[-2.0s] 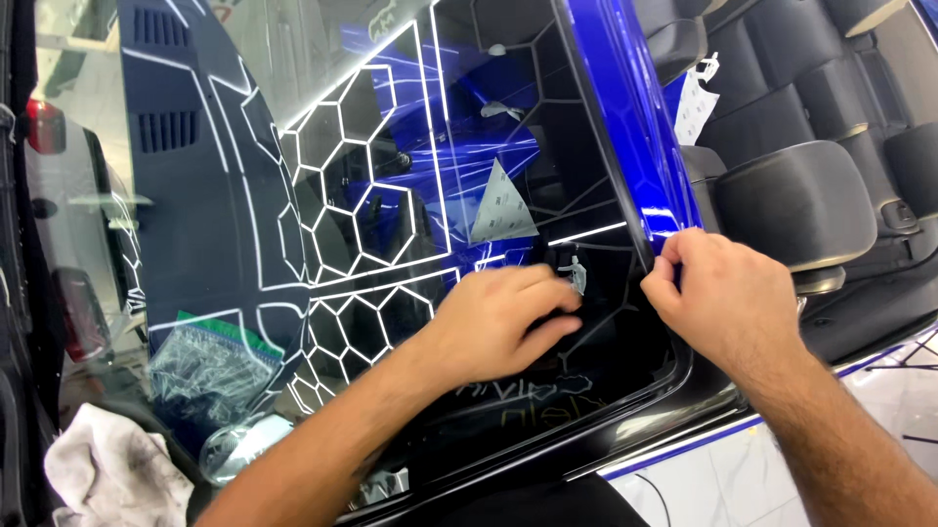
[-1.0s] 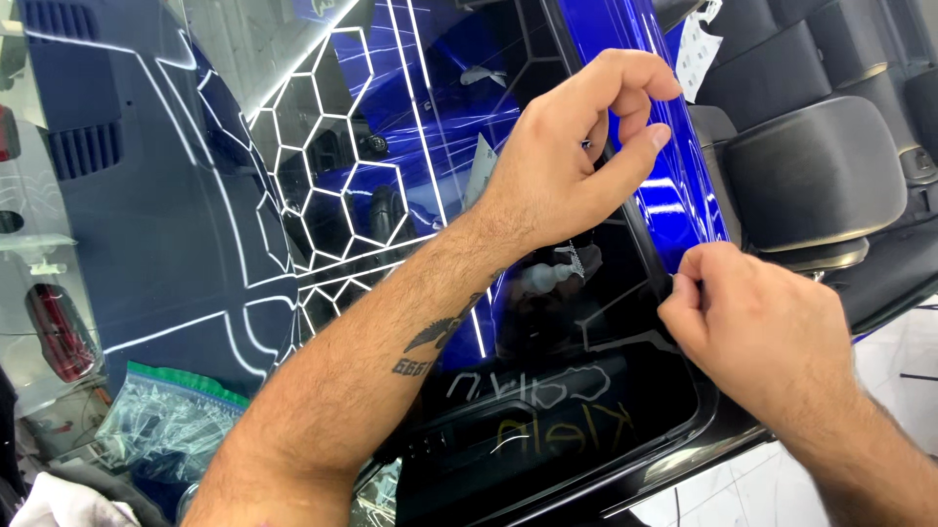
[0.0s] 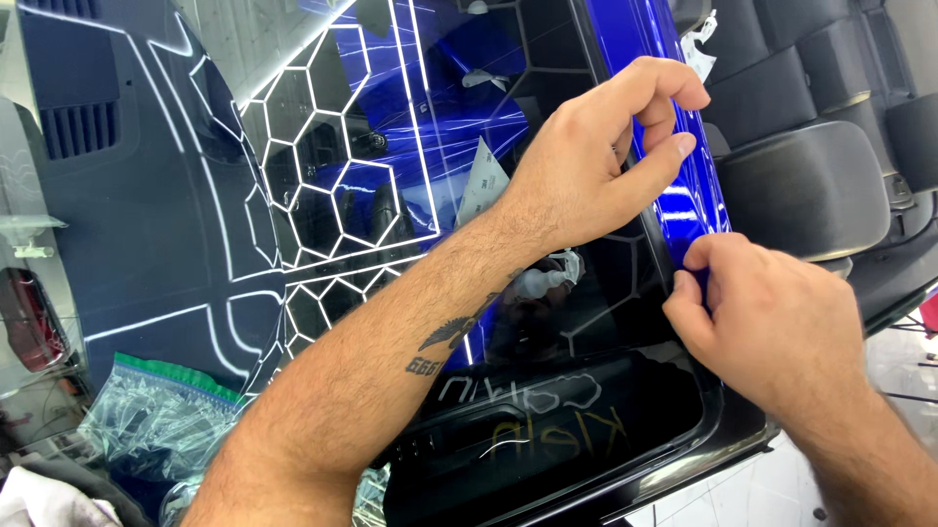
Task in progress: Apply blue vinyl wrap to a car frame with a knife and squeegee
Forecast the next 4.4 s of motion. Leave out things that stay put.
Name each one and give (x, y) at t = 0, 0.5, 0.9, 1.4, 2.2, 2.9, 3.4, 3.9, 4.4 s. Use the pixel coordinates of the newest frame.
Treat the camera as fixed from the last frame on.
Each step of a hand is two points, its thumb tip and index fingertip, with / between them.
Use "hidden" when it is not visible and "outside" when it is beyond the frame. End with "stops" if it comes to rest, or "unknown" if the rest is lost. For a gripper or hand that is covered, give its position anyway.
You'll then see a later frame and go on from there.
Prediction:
left hand: (682, 139)/(697, 108) (684, 145)/(703, 129) (682, 209)/(688, 213) (644, 236)/(634, 257) (695, 257)/(672, 244) (681, 245)/(662, 234) (657, 218)/(669, 197) (621, 232)/(622, 232) (690, 248)/(674, 236)
right hand: (691, 279)/(708, 271) (684, 280)/(706, 265) (718, 253)/(709, 255) (736, 393)/(775, 369) (726, 388)/(771, 375) (746, 405)/(788, 389) (746, 427)/(794, 401) (747, 442)/(785, 408) (750, 446)/(786, 411)

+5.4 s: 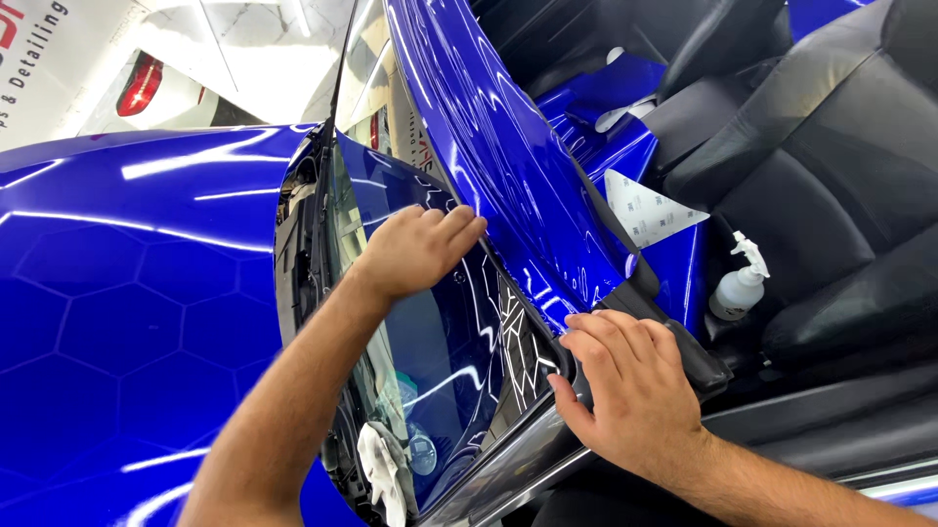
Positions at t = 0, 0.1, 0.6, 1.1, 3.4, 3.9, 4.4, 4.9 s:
left hand: (463, 232)/(482, 217) (468, 236)/(473, 223) (459, 233)/(460, 244) (471, 220)/(474, 223) unknown
right hand: (556, 374)/(567, 342) (553, 378)/(564, 343) (553, 375)/(566, 341) (555, 373)/(568, 342) (581, 358)/(586, 348) (564, 370)/(573, 358) (540, 425)/(549, 431) outside

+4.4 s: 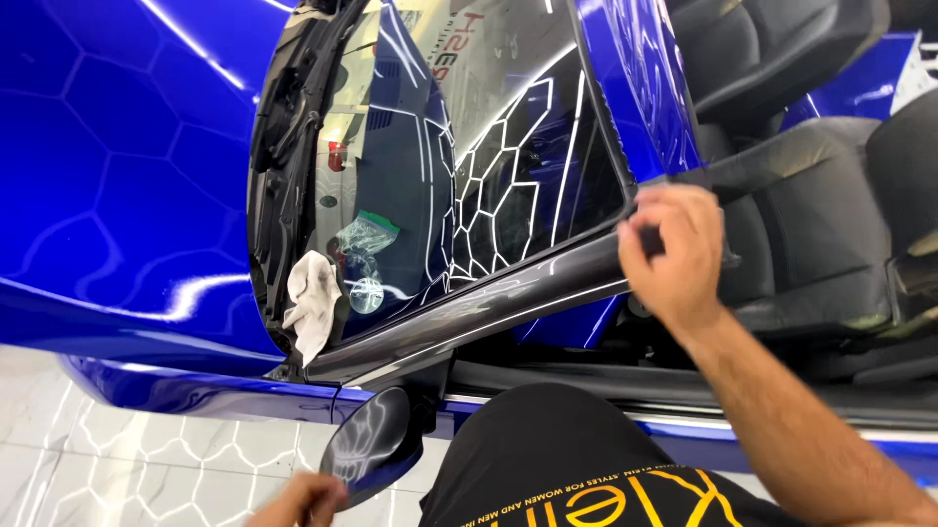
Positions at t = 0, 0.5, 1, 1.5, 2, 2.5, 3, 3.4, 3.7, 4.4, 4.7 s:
blue plastic stick squeegee: hidden (606, 294) (621, 182) (604, 150) (595, 130) (593, 103) (658, 89) (692, 90) stops
left hand: (337, 495)/(344, 491) (516, 292)/(519, 287) (557, 120)/(553, 89) (558, 101)/(559, 79) (560, 100)/(562, 85) (559, 99)/(560, 86) (575, 102)/(582, 85) (587, 85)/(606, 60) (597, 84)/(601, 86) (593, 84)/(588, 88) (603, 89)/(598, 88)
right hand: (626, 218)/(635, 223) (597, 303)/(566, 289) (601, 172)/(597, 155) (594, 142)/(588, 124) (586, 122)/(582, 105) (587, 101)/(581, 86) (639, 82)/(640, 73) (680, 75)/(681, 72) stops

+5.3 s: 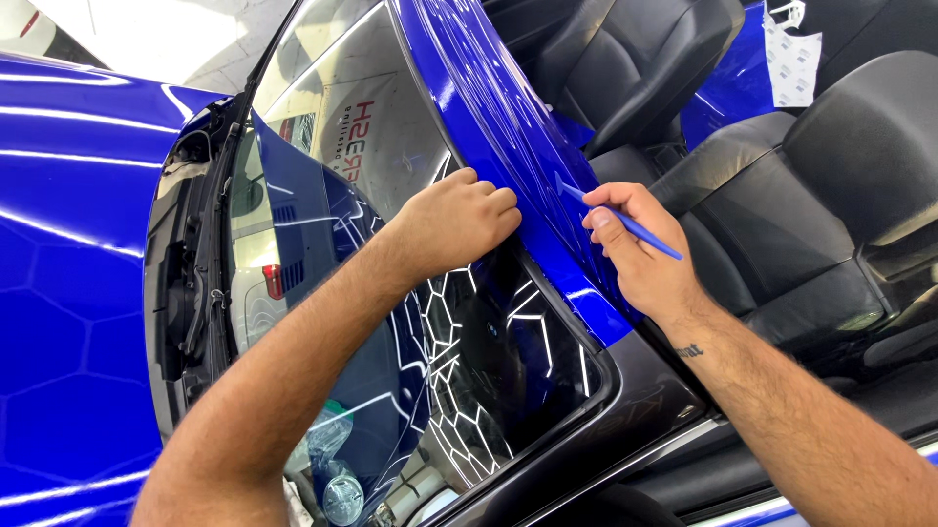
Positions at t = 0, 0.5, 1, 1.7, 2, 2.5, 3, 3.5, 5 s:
blue plastic stick squeegee: (619, 220) (619, 221) (617, 222) (616, 224) (616, 224) (616, 224) (617, 226) (615, 227) (604, 264)
left hand: (510, 223)/(502, 221) (503, 206)/(504, 192) (512, 216)/(503, 213) (490, 207)/(483, 205) (495, 210)/(494, 206) (484, 200)/(480, 196) (491, 195)/(486, 192) (487, 190)/(483, 183) (465, 189)/(467, 174)
right hand: (597, 210)/(588, 201) (598, 213)/(588, 203) (598, 213)/(587, 204) (597, 215)/(585, 207) (597, 215)/(585, 207) (596, 216)/(584, 208) (595, 217)/(584, 209) (595, 216)/(582, 210) (574, 260)/(576, 268)

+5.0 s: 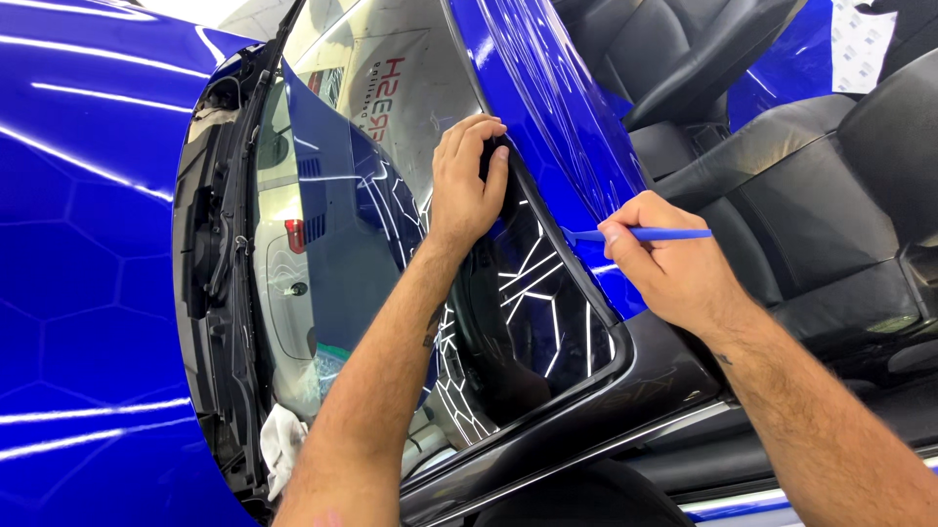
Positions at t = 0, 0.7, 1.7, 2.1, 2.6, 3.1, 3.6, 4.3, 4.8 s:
blue plastic stick squeegee: (639, 234) (679, 290) (771, 327) (710, 305) (711, 307) (707, 303) (701, 302) (700, 300) (699, 294)
left hand: (500, 146)/(504, 131) (497, 153)/(503, 136) (497, 154)/(501, 138) (493, 158)/(500, 147) (518, 173)/(508, 142) (536, 194)/(519, 196) (584, 247)/(551, 229) (583, 289)/(578, 262) (581, 297)/(580, 262)
right hand: (608, 227)/(609, 236) (647, 281)/(645, 297) (739, 310)/(741, 299) (681, 292)/(675, 269) (686, 294)/(681, 273) (682, 290)/(674, 270) (677, 291)/(666, 271) (674, 285)/(662, 266) (673, 279)/(662, 263)

